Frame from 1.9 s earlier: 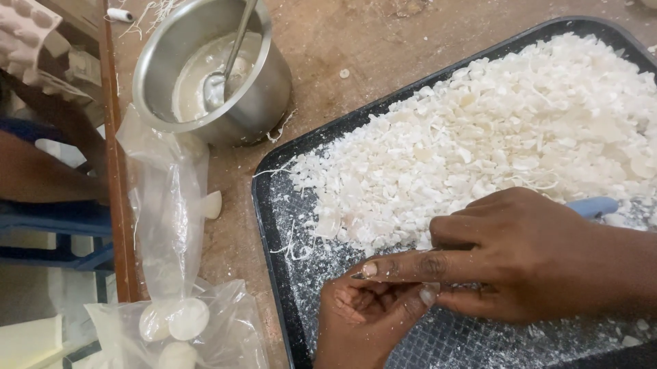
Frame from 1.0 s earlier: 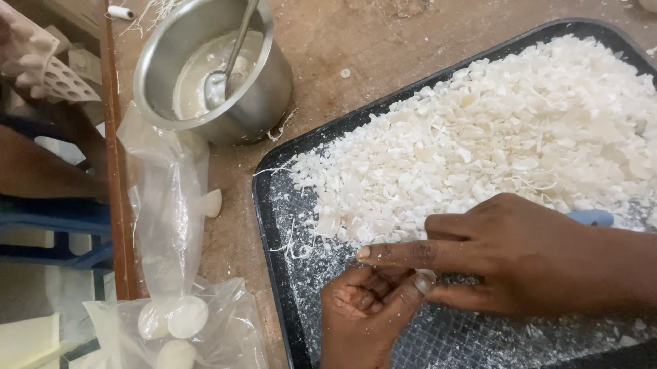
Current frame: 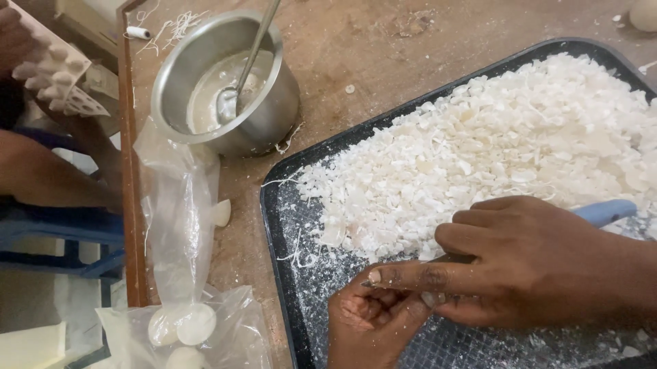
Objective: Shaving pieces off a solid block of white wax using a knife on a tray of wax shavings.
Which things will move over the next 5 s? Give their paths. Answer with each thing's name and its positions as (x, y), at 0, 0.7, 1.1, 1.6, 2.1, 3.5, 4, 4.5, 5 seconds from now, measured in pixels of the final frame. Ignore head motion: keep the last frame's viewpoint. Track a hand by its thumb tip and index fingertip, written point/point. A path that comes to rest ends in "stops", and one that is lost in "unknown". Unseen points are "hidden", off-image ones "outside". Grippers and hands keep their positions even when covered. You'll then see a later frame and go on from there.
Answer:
blue-handled knife: (595, 213) (598, 215) (592, 211) (589, 213) (596, 225) (381, 233) (589, 222) (581, 232) (583, 234)
left hand: (423, 297)/(423, 270) (439, 303)/(431, 284) (432, 304)/(429, 272) (430, 295)/(423, 263) (421, 282)/(414, 260) (402, 268)/(405, 257) (415, 286)/(417, 275) (427, 311)/(428, 295) (421, 303)/(423, 289)
right hand: (440, 315)/(379, 277) (448, 319)/(386, 286) (449, 324)/(381, 283) (457, 282)/(401, 279) (437, 298)/(377, 246) (443, 275)/(393, 223) (444, 310)/(391, 271) (450, 323)/(387, 277) (449, 318)/(379, 274)

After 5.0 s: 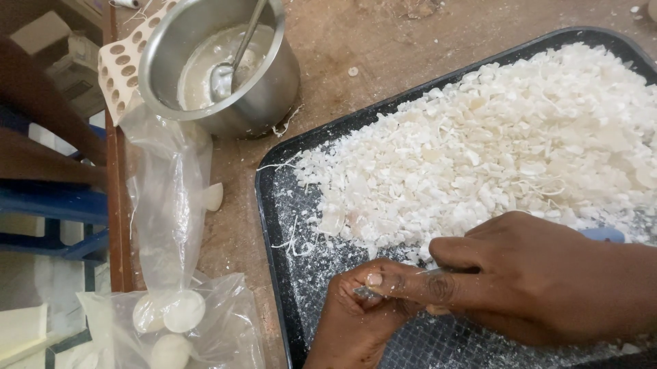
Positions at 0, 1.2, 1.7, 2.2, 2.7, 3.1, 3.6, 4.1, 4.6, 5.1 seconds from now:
blue-handled knife: (600, 235) (385, 254) (606, 218) (604, 217) (600, 220) (601, 224) (605, 226) (407, 223) (585, 199) (617, 194)
small white wax piece: hidden (407, 263) (423, 279) hidden hidden hidden hidden hidden hidden hidden
left hand: (421, 300)/(424, 286) (399, 268)/(395, 260) (409, 277)/(401, 255) (428, 292)/(415, 260) (435, 299)/(426, 270) (431, 299)/(425, 268) (425, 288)/(417, 255) (343, 247)/(328, 204) (335, 235)/(324, 202) (332, 228)/(336, 207)
right hand: (451, 316)/(380, 271) (447, 281)/(394, 233) (436, 308)/(380, 250) (446, 304)/(388, 271) (450, 302)/(403, 280) (450, 306)/(387, 272) (445, 292)/(393, 258) (447, 241)/(394, 198) (455, 292)/(402, 265) (453, 252)/(390, 229)

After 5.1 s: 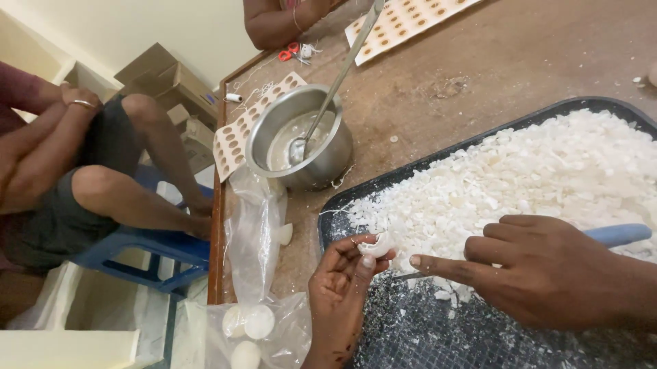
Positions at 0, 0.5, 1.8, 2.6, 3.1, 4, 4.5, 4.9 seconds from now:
blue-handled knife: (611, 236) (408, 238) (407, 298) (593, 266) (586, 263) (459, 310) (407, 273) (406, 266)
rounded white wax chunk: (376, 246) (391, 255) (449, 315) (466, 336) (470, 342) (442, 298) (429, 288) (432, 288)
left hand: (369, 253)/(373, 239) (376, 255)/(388, 245) (440, 316)/(438, 293) (454, 331)/(453, 310) (453, 340)/(455, 308) (431, 296)/(434, 283) (418, 290)/(421, 272) (427, 305)/(413, 283)
right hand: (475, 284)/(418, 260) (491, 247)/(427, 227) (462, 342)/(417, 292) (469, 363)/(409, 305) (468, 367)/(406, 320) (474, 350)/(418, 325) (479, 290)/(425, 255) (481, 282)/(424, 252)

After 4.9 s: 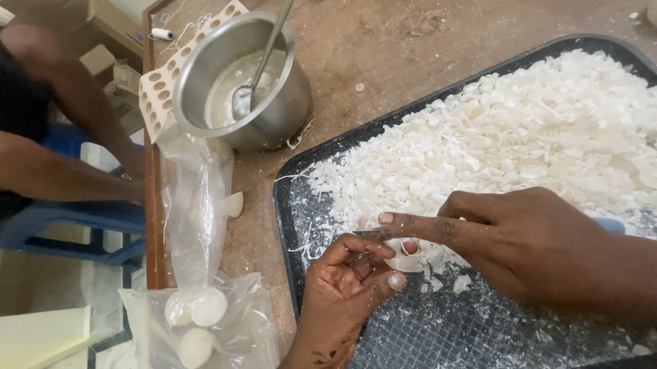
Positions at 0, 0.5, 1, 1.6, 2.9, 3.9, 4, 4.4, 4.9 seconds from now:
blue-handled knife: (378, 234) (368, 234) (372, 242) (381, 268) (446, 262) (458, 296) (455, 295) (448, 295) (438, 296)
rounded white wax chunk: (406, 258) (393, 255) (402, 262) (429, 284) (351, 285) (371, 289) stops
left hand: (401, 277)/(385, 254) (393, 271)/(372, 233) (394, 264)/(394, 245) (412, 285)/(418, 262) (359, 310)/(355, 279) (371, 312)/(377, 279) (377, 316)/(380, 278) (372, 305)/(380, 264) (378, 307)/(377, 277)
right hand: (458, 246)/(397, 217) (459, 250)/(397, 230) (435, 299)/(390, 239) (432, 325)/(376, 258) (480, 278)/(459, 268) (482, 308)/(485, 316) (480, 306)/(485, 319) (474, 312)/(480, 315) (465, 332)/(481, 324)

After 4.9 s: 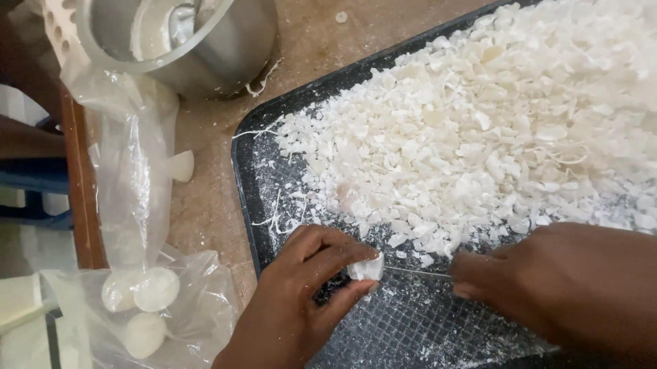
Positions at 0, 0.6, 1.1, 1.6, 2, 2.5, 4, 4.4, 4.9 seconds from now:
blue-handled knife: (436, 275) (426, 279) (423, 277) (415, 272) (411, 271) (418, 265) (454, 264) (475, 260) (470, 220)
rounded white wax chunk: (366, 268) (365, 266) (362, 266) (360, 267) (360, 269) (360, 266) (343, 261) (339, 260) (357, 269)
left hand: (372, 290)/(370, 257) (371, 282)/(375, 255) (369, 286)/(372, 256) (369, 285)/(370, 254) (370, 288)/(370, 255) (371, 291)/(375, 245) (346, 277)/(343, 255) (351, 282)/(341, 250) (364, 286)/(357, 255)
right hand: (467, 315)/(481, 305) (477, 359)/(453, 279) (482, 361)/(450, 275) (468, 351)/(455, 280) (464, 346)/(440, 270) (446, 296)/(468, 290) (499, 299)/(480, 268) (512, 294)/(489, 261) (535, 268)/(458, 199)

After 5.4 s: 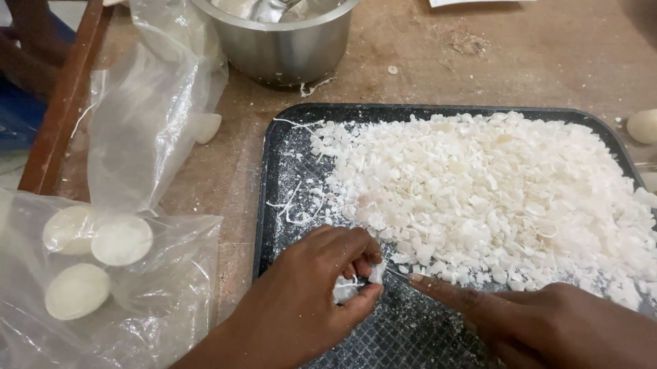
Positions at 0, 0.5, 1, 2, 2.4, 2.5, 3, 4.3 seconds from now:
blue-handled knife: (403, 276) (402, 280) (397, 276) (409, 277) (399, 279) (397, 278) (388, 275) (419, 291)
right hand: (477, 338)/(428, 283) (473, 347)/(426, 290) (466, 345)/(428, 289) (483, 348)/(436, 290) (475, 350)/(435, 294) (472, 348)/(435, 293) (458, 350)/(415, 287) (458, 343)/(444, 301)

